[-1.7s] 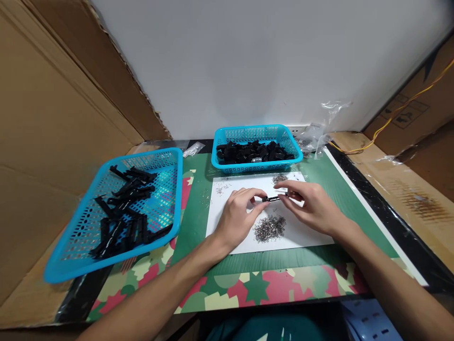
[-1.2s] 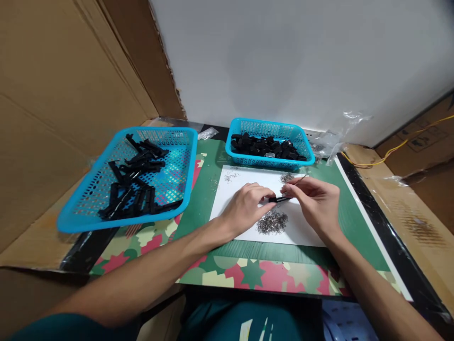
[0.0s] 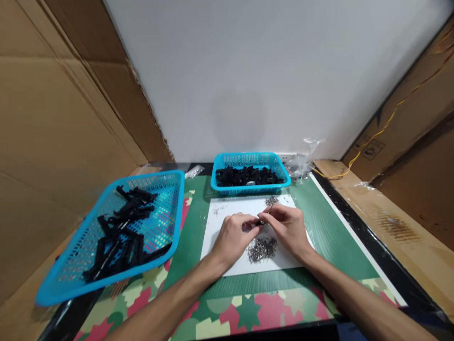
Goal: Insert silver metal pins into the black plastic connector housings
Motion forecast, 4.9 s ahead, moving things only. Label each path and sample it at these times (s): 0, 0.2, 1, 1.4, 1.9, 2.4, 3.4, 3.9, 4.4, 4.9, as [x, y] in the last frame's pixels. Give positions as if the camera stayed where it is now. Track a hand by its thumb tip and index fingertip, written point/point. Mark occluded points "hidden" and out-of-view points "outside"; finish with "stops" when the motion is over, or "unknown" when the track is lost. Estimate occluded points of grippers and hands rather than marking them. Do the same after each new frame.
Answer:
black plastic connector housing: [258, 223] [261, 205] [238, 168] hidden hidden hidden hidden hidden hidden hidden
black plastic connector housing: hidden hidden hidden hidden hidden hidden [232, 211] [239, 226] [245, 219] [247, 215]
thin silver metal pin: [283, 196] [283, 195] [288, 198] [268, 217] [264, 234] [270, 226] [269, 208] [263, 210] [259, 216] [256, 220]
left hand: [258, 227]/[262, 222] [254, 211]/[254, 206] [245, 169]/[243, 169] [183, 168]/[184, 176] [134, 225]/[131, 231] [143, 243]/[131, 248] [235, 193]/[231, 188] [252, 204]/[255, 212] [262, 217]/[259, 223] [261, 213]/[256, 222]
right hand: [261, 212]/[263, 218] [276, 198]/[276, 206] [292, 188]/[281, 199] [273, 216]/[268, 220] [270, 231]/[270, 236] [272, 226]/[273, 230] [268, 209]/[273, 212] [263, 211]/[266, 210] [258, 224]/[263, 216] [267, 223]/[257, 226]

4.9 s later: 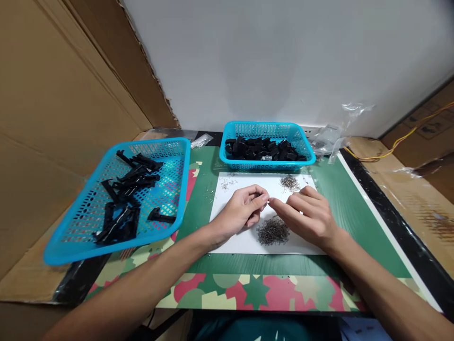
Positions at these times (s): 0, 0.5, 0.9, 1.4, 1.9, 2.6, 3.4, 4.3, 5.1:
black plastic connector housing: [257, 194] [260, 189] [269, 186] [271, 187] [273, 189] [281, 196] [277, 193] [275, 195] [279, 193]
thin silver metal pin: [268, 201] [279, 191] [273, 199] [273, 200] hidden hidden hidden hidden hidden
left hand: [276, 194]/[268, 203] [269, 204]/[265, 170] [275, 204]/[270, 175] [276, 206]/[275, 186] [277, 205]/[278, 189] [280, 213]/[279, 195] [281, 217]/[275, 192] [280, 219]/[274, 184] [281, 209]/[280, 200]
right hand: [280, 206]/[268, 207] [283, 194]/[281, 196] [281, 202]/[274, 202] [281, 202]/[276, 205] [284, 199]/[277, 205] [282, 207]/[279, 213] [279, 209]/[278, 211] stops

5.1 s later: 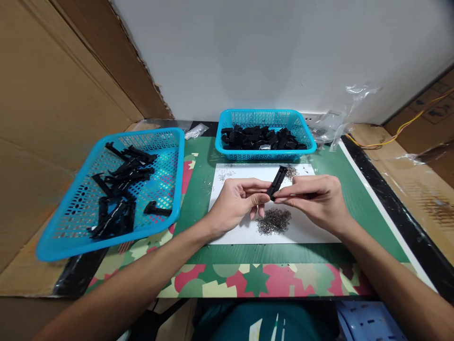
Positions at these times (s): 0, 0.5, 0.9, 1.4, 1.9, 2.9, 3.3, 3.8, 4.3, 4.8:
black plastic connector housing: [277, 183] [277, 188] [271, 192] [269, 195] [268, 197] [251, 173] [252, 164] [260, 166] [263, 172] [266, 176]
thin silver metal pin: hidden hidden hidden [289, 171] [281, 175] [294, 171] [304, 179] [291, 200] [282, 202] [281, 190]
left hand: [279, 199]/[278, 190] [274, 197]/[274, 184] [266, 199]/[268, 193] [266, 200]/[267, 197] [267, 201]/[267, 202] [253, 168]/[248, 167] [261, 176]/[256, 178] [264, 177]/[264, 181] [270, 185]/[271, 188] [272, 191]/[275, 193]
right hand: [278, 200]/[275, 198] [282, 190]/[275, 196] [277, 194]/[269, 192] [280, 182]/[280, 183] [270, 186]/[275, 193] [297, 174]/[292, 176] [303, 181]/[303, 184] [288, 206]/[286, 207] [283, 206]/[285, 211] [285, 193]/[286, 197]

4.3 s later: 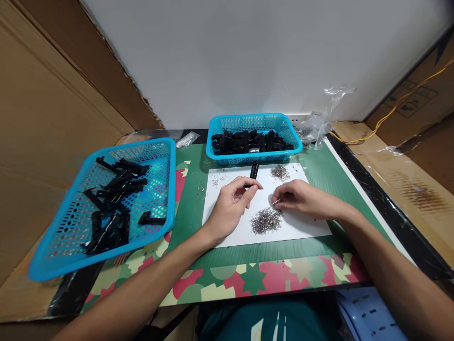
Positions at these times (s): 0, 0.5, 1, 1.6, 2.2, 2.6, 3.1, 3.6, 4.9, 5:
black plastic connector housing: [253, 175] [256, 179] [258, 184] [260, 186] [261, 184] [258, 184] [262, 188] [265, 191] [263, 184] [262, 184]
thin silver metal pin: [275, 203] [272, 191] [271, 200] [276, 197] [268, 193] [265, 195] [293, 166] [290, 180] hidden hidden
left hand: [260, 187]/[262, 190] [263, 192]/[267, 194] [266, 205]/[270, 198] [266, 205]/[271, 201] [266, 193]/[266, 204] [266, 191]/[259, 200] [267, 205]/[265, 210] [264, 210]/[266, 212] [271, 202]/[273, 203] [272, 202]/[271, 205]
right hand: [276, 206]/[278, 211] [275, 194]/[277, 197] [272, 201]/[275, 207] [278, 197]/[278, 204] [270, 191]/[270, 197] [268, 193]/[265, 198] [293, 168]/[293, 171] [290, 185]/[291, 188] [272, 203]/[270, 207] [271, 202]/[268, 206]

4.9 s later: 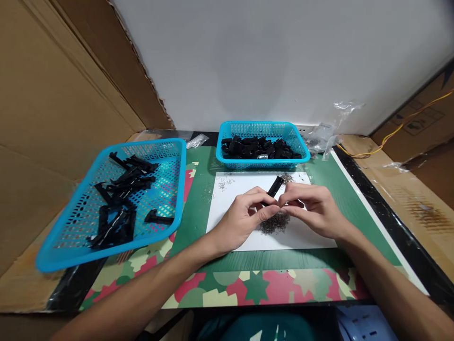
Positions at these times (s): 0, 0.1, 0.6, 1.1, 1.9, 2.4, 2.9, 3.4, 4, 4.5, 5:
black plastic connector housing: [273, 189] [272, 190] [265, 187] [265, 188] [270, 200] stops
thin silver metal pin: hidden hidden hidden hidden [280, 198] [281, 197] [281, 197] hidden hidden hidden [279, 181]
left hand: [281, 207]/[282, 209] [281, 208]/[279, 211] [278, 202]/[270, 208] [277, 203]/[267, 210] [273, 201]/[269, 208] [274, 207]/[271, 214] [274, 205]/[269, 214] [273, 206]/[266, 216] [273, 207]/[265, 218] [272, 206]/[263, 218] [271, 208]/[267, 215]
right hand: [281, 209]/[279, 213] [280, 208]/[277, 212] [276, 206]/[271, 208] [273, 207]/[271, 210] [283, 201]/[286, 207] [282, 201]/[284, 207] [283, 202]/[286, 208] [282, 202]/[288, 209] [280, 202]/[286, 209] [279, 202]/[286, 210] [291, 184]/[279, 183]

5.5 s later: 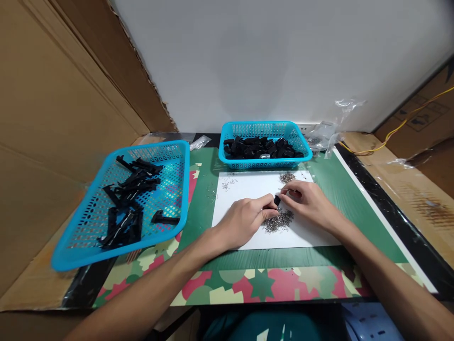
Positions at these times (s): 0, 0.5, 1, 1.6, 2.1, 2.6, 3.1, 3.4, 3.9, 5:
black plastic connector housing: [276, 200] [276, 200] [276, 199] [276, 199] [276, 198] [276, 196] [269, 173] [287, 120] hidden hidden
thin silver metal pin: [282, 187] [282, 194] [284, 195] [301, 174] [291, 179] [295, 175] [300, 162] [292, 168] [277, 177] [311, 170]
left hand: [277, 211]/[274, 215] [276, 207]/[271, 213] [276, 204]/[269, 214] [276, 205]/[270, 213] [275, 203]/[269, 214] [274, 195]/[267, 209] [267, 175]/[264, 179] [301, 113]/[291, 130] [310, 130]/[299, 135] [150, 192]/[145, 194]
right hand: [281, 195]/[282, 200] [281, 195]/[289, 203] [281, 196]/[283, 203] [291, 181]/[291, 183] [279, 187]/[283, 192] [284, 179]/[287, 187] [296, 169]/[293, 174] [290, 174]/[287, 179] [278, 182]/[280, 189] [318, 175]/[305, 172]

